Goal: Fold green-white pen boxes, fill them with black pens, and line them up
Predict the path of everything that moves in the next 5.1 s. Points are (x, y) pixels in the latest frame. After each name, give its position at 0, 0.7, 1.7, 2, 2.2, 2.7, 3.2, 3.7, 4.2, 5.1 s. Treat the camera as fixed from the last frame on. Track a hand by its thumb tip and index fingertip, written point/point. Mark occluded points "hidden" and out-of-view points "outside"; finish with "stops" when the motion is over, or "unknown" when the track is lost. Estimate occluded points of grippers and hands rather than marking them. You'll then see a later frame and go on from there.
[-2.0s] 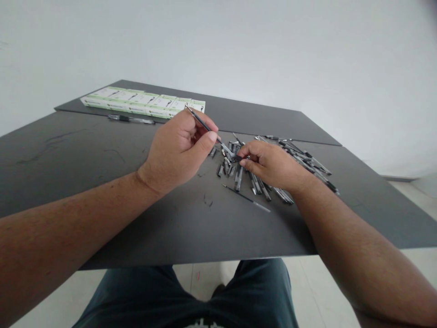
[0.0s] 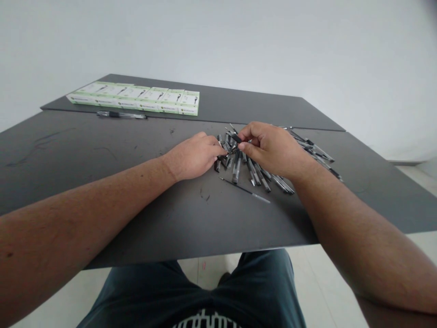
clear pen barrel with black grip: (243, 143) (242, 144) (242, 146) (242, 146) (241, 148) (241, 153) (239, 157) stops
small silver pen tip: hidden hidden hidden hidden (210, 143) (215, 144) (219, 149) (220, 151) stops
left hand: (215, 156)/(224, 157) (213, 157)/(216, 158) (208, 156)/(210, 158) (207, 151)/(209, 153) (208, 146)/(210, 145) (213, 147)/(213, 143) (216, 151)/(216, 149) (218, 151)/(217, 151) stops
right hand: (242, 146)/(238, 145) (241, 148)/(237, 146) (241, 150)/(236, 147) (240, 150)/(236, 148) (240, 151)/(236, 150) (240, 156)/(237, 155) (238, 159)/(235, 158) (236, 157)/(231, 159) (235, 156)/(234, 158) (234, 159)/(234, 158)

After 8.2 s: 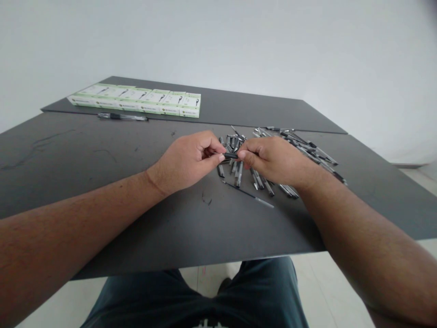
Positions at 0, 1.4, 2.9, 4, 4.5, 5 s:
right hand: (237, 157)/(239, 162) (241, 159)/(239, 152) (238, 157)/(238, 155) stops

